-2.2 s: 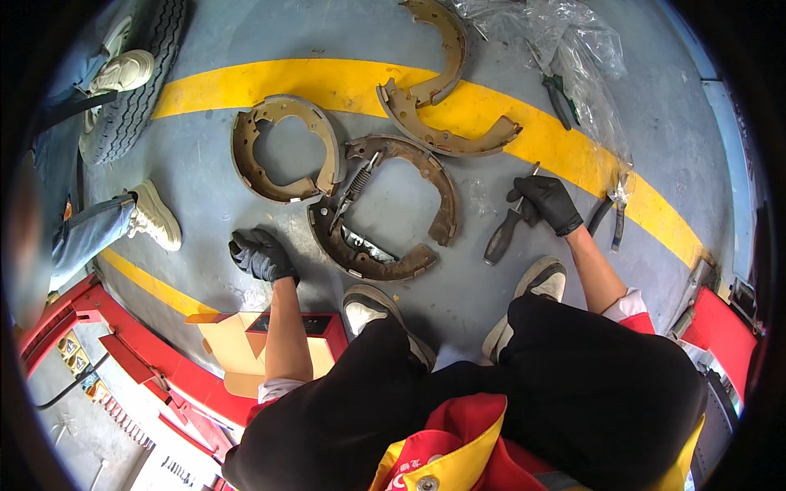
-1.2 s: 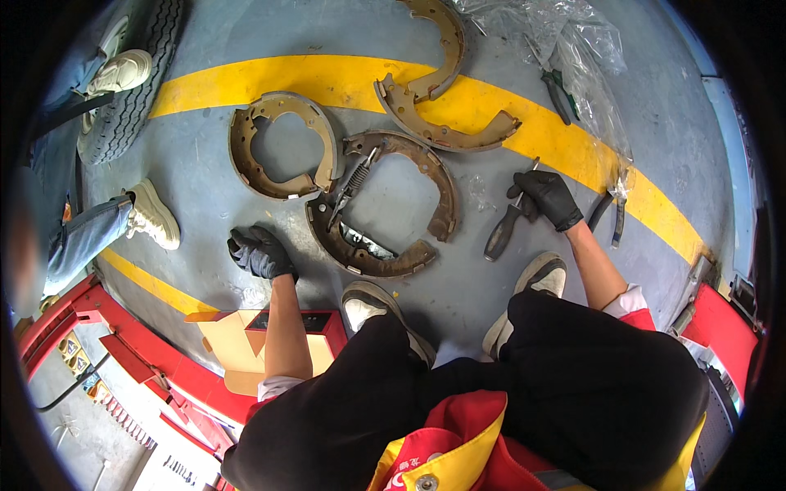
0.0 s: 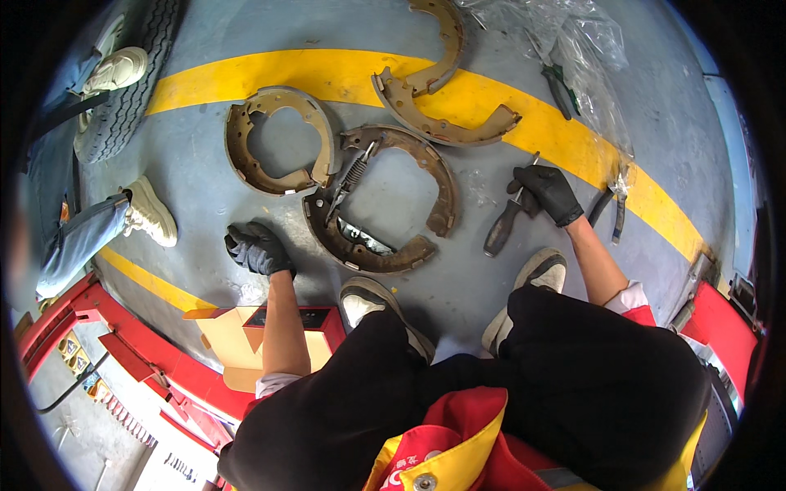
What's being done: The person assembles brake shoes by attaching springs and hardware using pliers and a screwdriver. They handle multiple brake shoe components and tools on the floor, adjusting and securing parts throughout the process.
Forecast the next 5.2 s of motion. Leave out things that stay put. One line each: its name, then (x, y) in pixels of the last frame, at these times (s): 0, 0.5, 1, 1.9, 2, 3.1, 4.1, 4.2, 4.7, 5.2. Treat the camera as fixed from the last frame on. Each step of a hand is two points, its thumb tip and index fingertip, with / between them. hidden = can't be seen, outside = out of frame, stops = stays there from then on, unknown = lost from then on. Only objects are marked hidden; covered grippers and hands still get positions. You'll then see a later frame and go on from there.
black-handled screwdriver: (510, 212) (510, 212) (510, 212) (510, 212) (510, 212) (510, 212) (510, 212) (510, 212) (510, 212) (545, 230)
gray-handled combination pliers: (614, 196) (614, 196) (614, 196) (612, 202) (612, 202) (393, 205) (399, 207) (397, 207) (470, 273) (466, 257)
left hand: (253, 221)/(229, 226) (253, 220)/(231, 224) (284, 228)/(274, 217) (333, 218)/(325, 204) (333, 215)/(327, 208) (348, 202)/(334, 182) (350, 213)/(344, 189) (348, 211)/(343, 189) (339, 212)/(339, 192) (353, 208)/(343, 190)
right hand: (518, 171)/(514, 188) (507, 186)/(517, 185) (526, 205)/(535, 168) (594, 209)/(612, 209) (594, 223)/(612, 211) (418, 233)/(416, 217) (415, 248)/(403, 217) (413, 247)/(403, 216) (497, 292)/(478, 269) (536, 235)/(537, 239)

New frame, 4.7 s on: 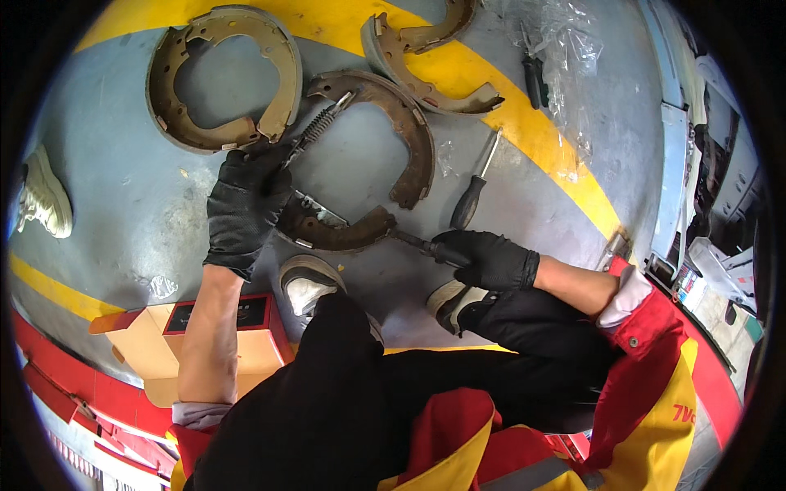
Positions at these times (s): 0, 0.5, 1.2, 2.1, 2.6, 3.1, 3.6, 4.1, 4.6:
black-handled screwdriver: (474, 188) (506, 211) (257, 119) (259, 96) (259, 102) (435, 93) (488, 209) (483, 214) (483, 214)
green-handled needle-nose pliers: (533, 69) (533, 69) (533, 69) (533, 69) (533, 69) (533, 69) (533, 69) (533, 69) (532, 85)
left hand: (286, 175)/(288, 151) (301, 172)/(292, 148) (303, 163)/(294, 143) (303, 164)/(295, 143) (305, 163)/(297, 143) (303, 163)/(297, 144) (288, 165)/(281, 148) (287, 168)/(283, 149) (294, 165)/(286, 146)
right hand: (460, 268)/(438, 245) (493, 213)/(489, 216) (277, 116)/(287, 75) (196, 56)/(216, 72) (178, 74)/(200, 76) (454, 19)/(405, 23) (424, 247)/(439, 219) (493, 139)/(500, 132) (525, 93)/(521, 100)

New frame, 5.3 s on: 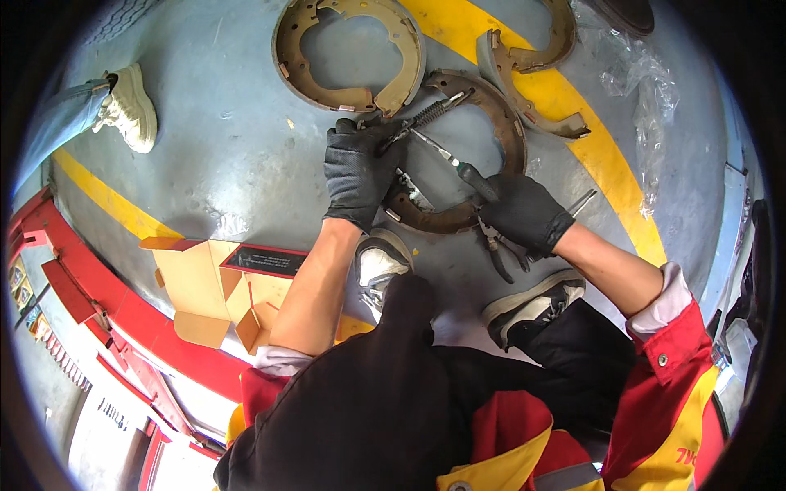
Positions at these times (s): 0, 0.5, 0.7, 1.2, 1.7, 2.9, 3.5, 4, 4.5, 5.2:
green-handled needle-nose pliers: (462, 168) (452, 155) (452, 159) (448, 153) (448, 165) (452, 168) (450, 166) (451, 168) (452, 167) (446, 160)
right hand: (465, 209)/(463, 176) (475, 188)/(461, 160) (474, 198)/(458, 170) (480, 197)/(470, 193) (461, 203)/(446, 180) (460, 204)/(461, 196) (461, 211)/(450, 191) (453, 201)/(458, 202) (451, 204)/(453, 199) (460, 199)/(462, 198)

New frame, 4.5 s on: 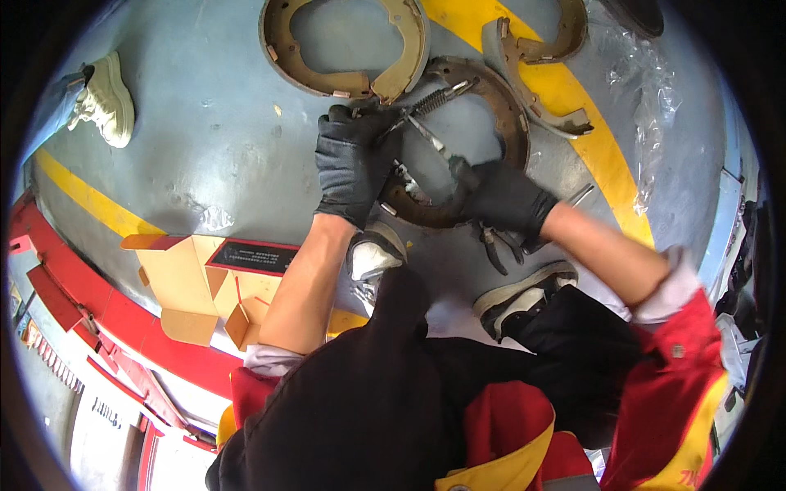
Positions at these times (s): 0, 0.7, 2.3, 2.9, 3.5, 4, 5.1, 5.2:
green-handled needle-nose pliers: (453, 161) (448, 154) (446, 155) (445, 146) (432, 151) (447, 146) (451, 143) (444, 156)
right hand: (448, 197)/(450, 191) (458, 192)/(460, 191) (454, 207)/(473, 196) (461, 206)/(463, 177) (435, 197)/(444, 183) (456, 190)/(448, 156) (462, 197)/(463, 165) (449, 203)/(452, 170)

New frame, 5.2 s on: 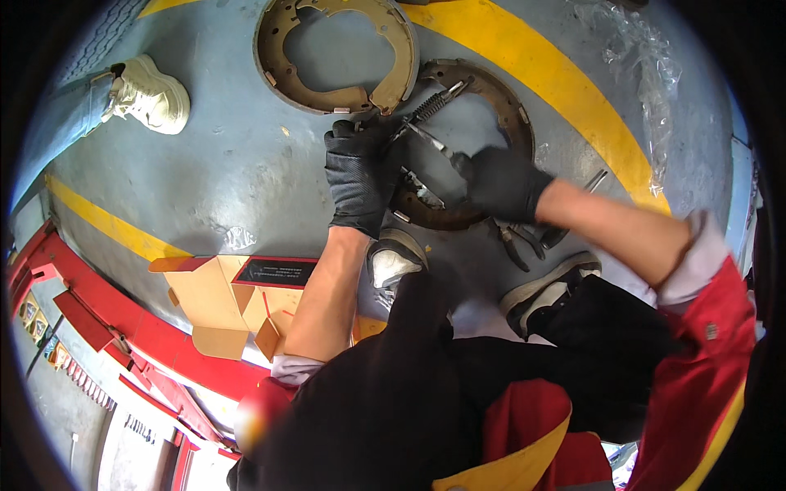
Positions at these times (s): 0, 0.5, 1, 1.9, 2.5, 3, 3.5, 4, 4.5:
right hand: (464, 204)/(465, 171) (485, 199)/(463, 156) (476, 203)/(460, 151) (473, 197)/(474, 170) (478, 193)/(467, 167) (475, 197)/(464, 175) (469, 188)/(474, 177) (468, 197)/(473, 168) (473, 188)/(475, 171)

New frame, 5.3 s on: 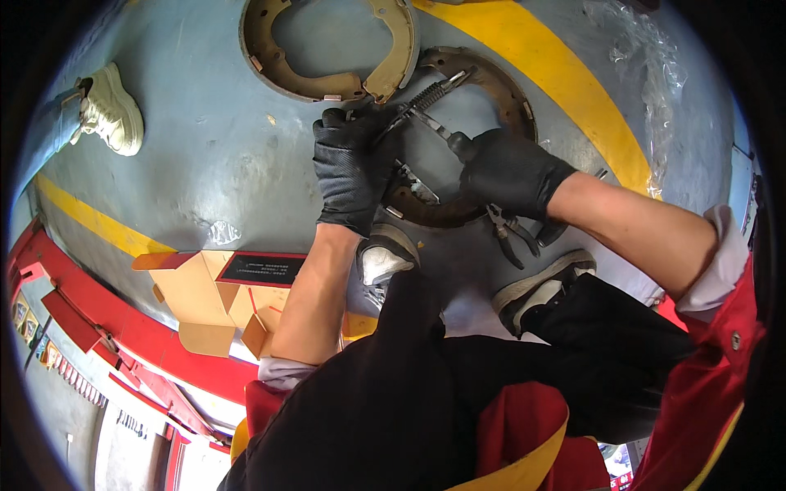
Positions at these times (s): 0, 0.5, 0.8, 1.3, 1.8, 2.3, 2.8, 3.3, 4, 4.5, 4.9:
right hand: (462, 205)/(477, 185) (455, 184)/(469, 177) (449, 209)/(464, 174) (458, 201)/(457, 171) (458, 204)/(461, 183) (464, 199)/(462, 194) (449, 215)/(464, 184) (449, 213)/(464, 177) (452, 196)/(458, 172) (465, 203)/(465, 195) (456, 198)/(454, 182)

